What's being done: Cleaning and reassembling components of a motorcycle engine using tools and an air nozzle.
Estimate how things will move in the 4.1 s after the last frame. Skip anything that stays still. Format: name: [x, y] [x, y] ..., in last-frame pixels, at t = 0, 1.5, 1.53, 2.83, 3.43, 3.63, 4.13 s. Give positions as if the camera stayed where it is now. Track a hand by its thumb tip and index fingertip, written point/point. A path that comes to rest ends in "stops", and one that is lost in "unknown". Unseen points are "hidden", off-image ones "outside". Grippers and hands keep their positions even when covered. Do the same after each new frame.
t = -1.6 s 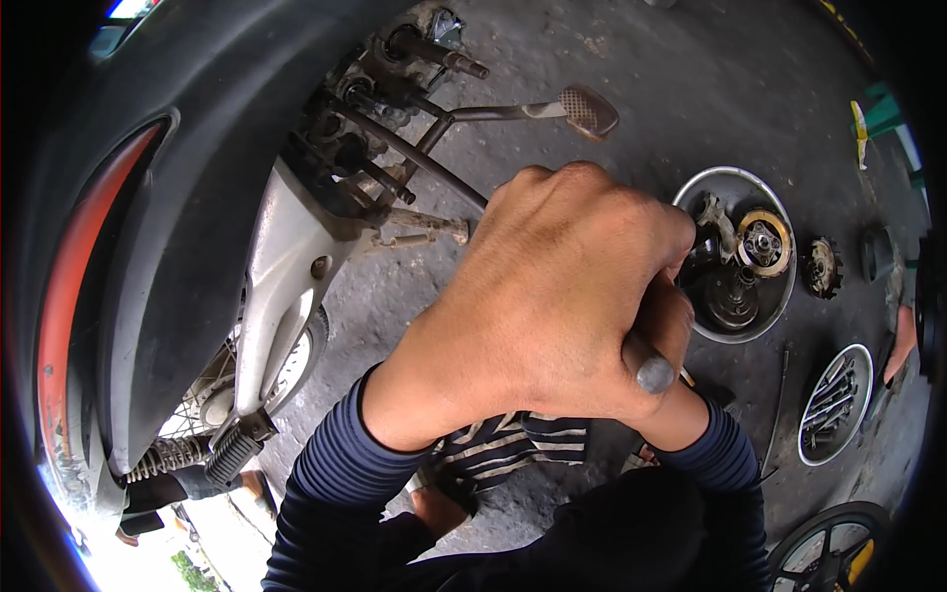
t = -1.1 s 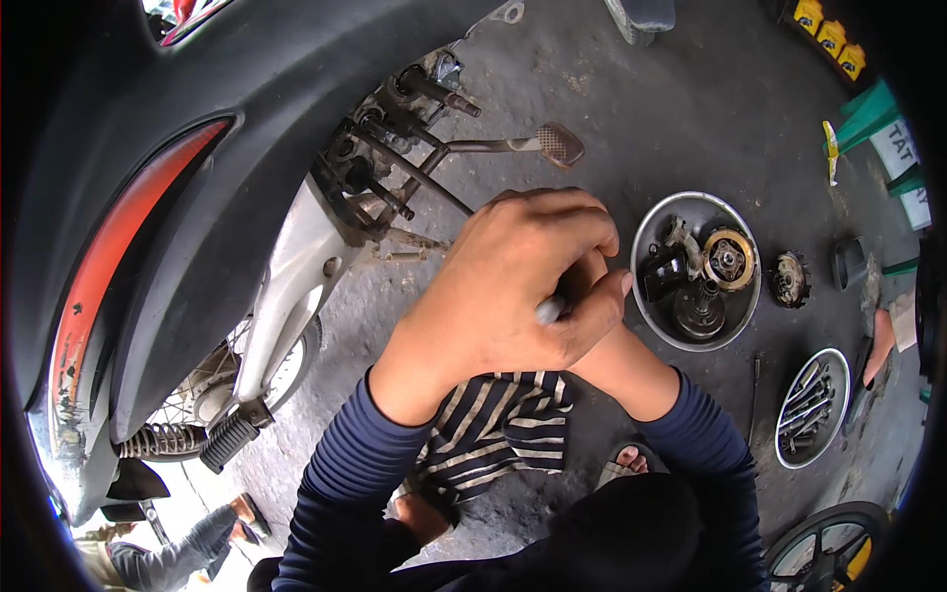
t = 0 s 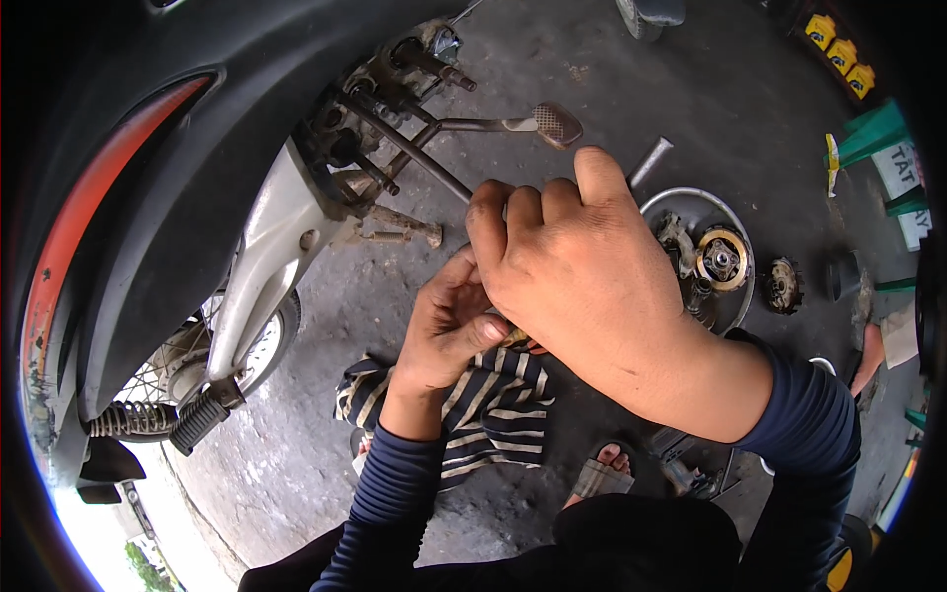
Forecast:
T-handle socket wrench: [462, 192] [474, 203] [469, 201] [435, 220] [438, 214] [444, 213] [448, 206]
left hand: [494, 314]/[502, 238] [384, 124]/[405, 117] [382, 124]/[401, 118] [487, 214]/[450, 217] [490, 220]/[451, 218] [493, 215]/[454, 213] [488, 213]/[463, 215]
right hand: [536, 256]/[531, 215] [512, 255]/[515, 243] [509, 256]/[511, 243] [480, 278]/[476, 256] [478, 275]/[477, 252] [486, 270]/[486, 254] [485, 274]/[509, 233]

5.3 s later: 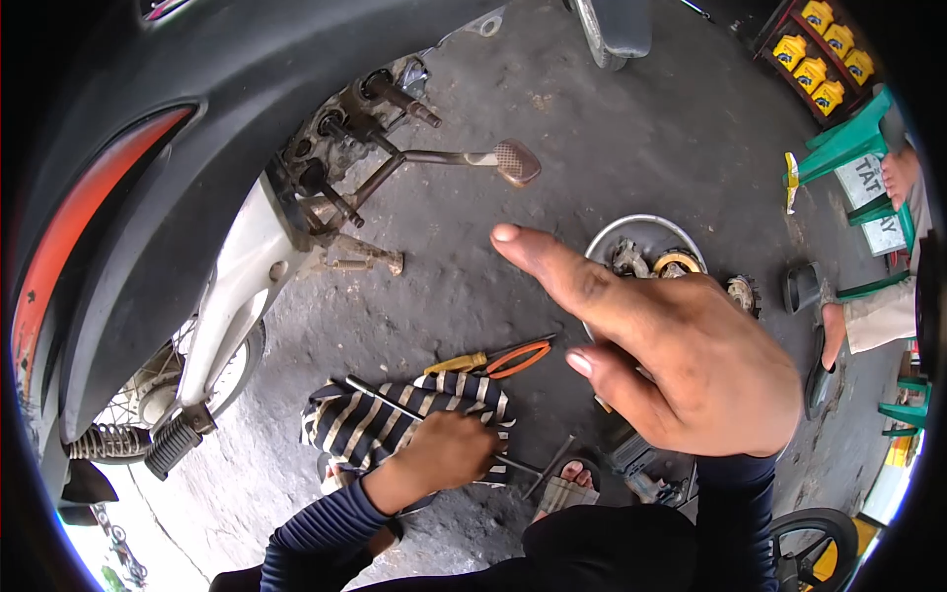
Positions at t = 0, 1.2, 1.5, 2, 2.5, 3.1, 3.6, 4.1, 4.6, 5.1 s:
T-handle socket wrench: [451, 437] [479, 303] stops
striped rag: [402, 422] [451, 429] [497, 461] [532, 456] [528, 443] [499, 431] [504, 423] [518, 435] [535, 432] [539, 465]
left hand: [492, 456]/[483, 448] [402, 467]/[402, 454] [471, 490]/[500, 424] [507, 444]/[484, 417] [540, 443]/[543, 434] [426, 460]/[447, 405] [439, 460]/[410, 437] [494, 476]/[490, 465] [498, 439]/[512, 416] [454, 493]/[468, 492]
right hand: [623, 363]/[560, 244] [491, 502]/[480, 452] [501, 466]/[469, 417] [546, 418]/[533, 414] [538, 413]/[545, 408] [499, 471]/[501, 437] [566, 443]/[571, 428] [544, 456]/[541, 411] [578, 472]/[584, 449] [559, 528]/[546, 497]

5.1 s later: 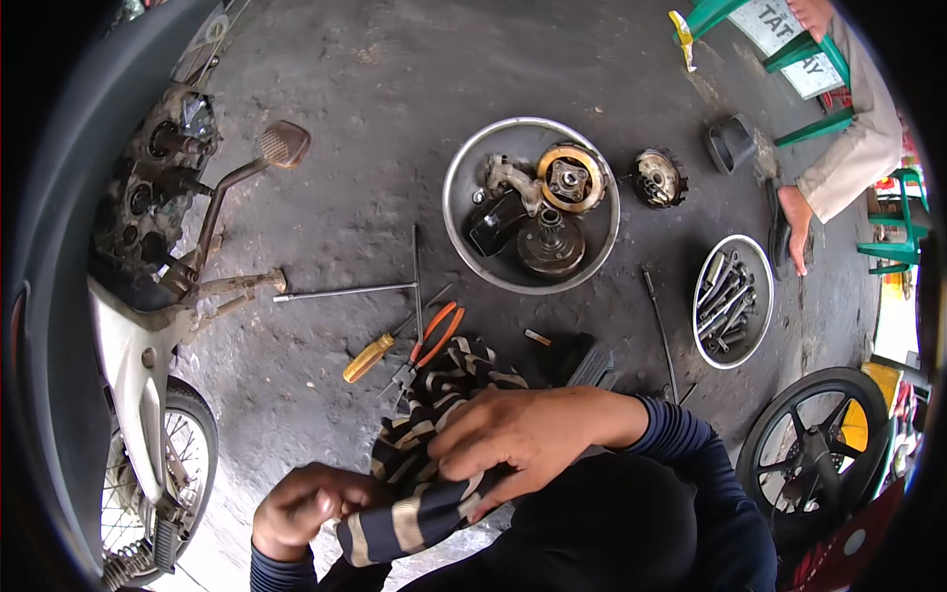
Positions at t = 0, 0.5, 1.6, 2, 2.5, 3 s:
striped rag: [422, 459] [462, 408] [438, 375] [434, 385] [462, 385] [481, 385]
small metal engine part: [479, 194] hidden [467, 291] [497, 368] hidden hidden
left hand: [349, 510]/[372, 502] [478, 462]/[486, 427] [456, 360]/[451, 334] [483, 377]/[477, 331] [478, 392]/[479, 347] [530, 396]/[527, 374]
right hand: [487, 514]/[456, 486] [504, 209]/[501, 203] [477, 292]/[477, 279] [512, 375]/[506, 353] [521, 359]/[507, 338] [527, 361]/[522, 340]

